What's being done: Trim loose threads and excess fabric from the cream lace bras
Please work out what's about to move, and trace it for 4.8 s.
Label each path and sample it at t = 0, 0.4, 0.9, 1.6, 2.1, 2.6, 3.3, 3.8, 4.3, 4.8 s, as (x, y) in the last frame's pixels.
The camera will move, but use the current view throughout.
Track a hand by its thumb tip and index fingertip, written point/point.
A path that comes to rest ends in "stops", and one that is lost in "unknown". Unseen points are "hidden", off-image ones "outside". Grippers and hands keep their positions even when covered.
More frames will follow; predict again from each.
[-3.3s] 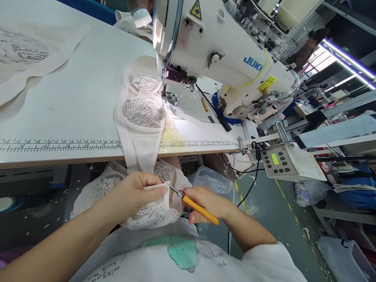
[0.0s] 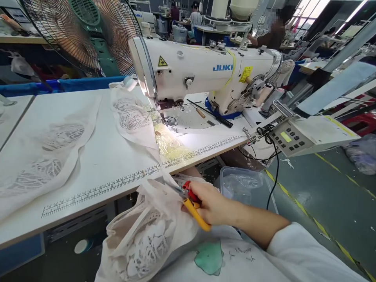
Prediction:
scissors with orange and red handles: (187, 197) (157, 277) (177, 207) (166, 200) (161, 203) (200, 203) (190, 225) (193, 210) (229, 183) (186, 212)
cream lace bra: (147, 235) (155, 217) (153, 261) (180, 235) (185, 232) (172, 232) (172, 237) (186, 230) (175, 221) (179, 227)
right hand: (187, 211)/(192, 204) (171, 260)/(172, 252) (189, 209)/(191, 206) (183, 209)/(184, 206) (179, 210)/(182, 202) (190, 230)/(200, 208) (189, 250)/(200, 233) (186, 221)/(186, 206) (215, 192)/(217, 187) (192, 221)/(190, 213)

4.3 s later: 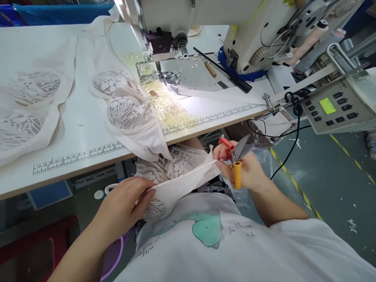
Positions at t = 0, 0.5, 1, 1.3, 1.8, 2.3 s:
scissors with orange and red handles: (234, 157) (181, 183) (196, 179) (207, 179) (215, 165) (207, 170)
cream lace bra: (164, 196) (171, 200) (163, 195) (178, 190) (191, 185) (187, 187)
left hand: (156, 192)/(157, 192) (172, 189)/(175, 193) (139, 189)/(142, 182) (168, 182)/(169, 160) (194, 172)/(196, 169) (191, 168)/(174, 182)
right hand: (215, 166)/(219, 162) (187, 192)/(186, 184) (194, 192)/(197, 184) (198, 193)/(203, 184) (194, 174)/(202, 167) (216, 195)/(212, 176)

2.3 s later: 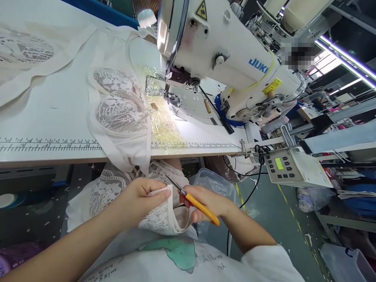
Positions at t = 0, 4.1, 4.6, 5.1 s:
scissors with orange and red handles: (187, 197) (141, 176) (110, 254) (142, 187)
cream lace bra: (164, 213) hidden (167, 185) (167, 185)
cream lace bra: (116, 100) (88, 200) (86, 215) (112, 227)
right hand: (193, 227)/(190, 204) (147, 200)/(148, 187) (115, 277)/(124, 272) (155, 197)/(164, 190)

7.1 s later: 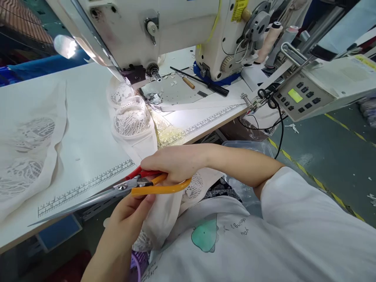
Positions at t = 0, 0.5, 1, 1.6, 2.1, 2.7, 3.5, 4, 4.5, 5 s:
scissors with orange and red handles: (132, 186) (188, 200) (174, 201) (179, 181) (209, 163) (180, 202) (195, 196) (199, 201) (201, 203) (207, 201)
cream lace bra: (160, 218) (150, 226) (150, 230) (162, 225) (166, 216) (168, 217) (164, 225) (158, 233) (163, 214) (165, 221)
left hand: (156, 192)/(158, 187) (144, 199)/(150, 199) (147, 202)/(151, 209) (160, 206)/(168, 206) (157, 210)/(161, 205) (168, 208)/(173, 212) (132, 238)/(147, 255) (129, 236)/(140, 247) (144, 210)/(144, 214) (152, 204)/(152, 207)
right hand: (161, 183)/(159, 177) (193, 227)/(200, 203) (175, 228)/(190, 204) (168, 205)/(181, 189) (199, 183)/(200, 178) (189, 205)/(184, 198) (189, 205)/(193, 199) (191, 208)/(195, 204) (190, 204)/(198, 203) (193, 208)/(200, 203)

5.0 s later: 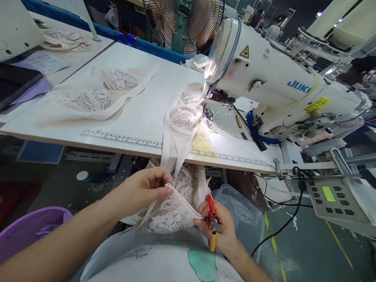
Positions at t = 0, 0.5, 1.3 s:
scissors with orange and red handles: (212, 223) (225, 204) (222, 181)
cream lace bra: (170, 211) (197, 203) (191, 208)
left hand: (176, 189)/(170, 191) (197, 188)/(204, 167) (202, 192)/(182, 199)
right hand: (195, 220)/(204, 220) (207, 214)/(212, 205) (203, 194)/(211, 187)

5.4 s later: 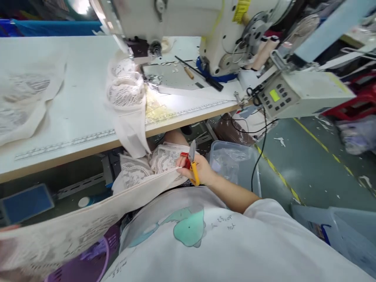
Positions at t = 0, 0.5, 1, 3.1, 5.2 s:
scissors with orange and red handles: (191, 162) (203, 166) (195, 155) (187, 156) (190, 155)
cream lace bra: (76, 231) (87, 239) (131, 188) (132, 184) (151, 180)
right hand: (177, 174)/(183, 169) (191, 186)/(196, 173) (186, 163)/(189, 158) (179, 158)/(183, 156) (184, 166)/(190, 161)

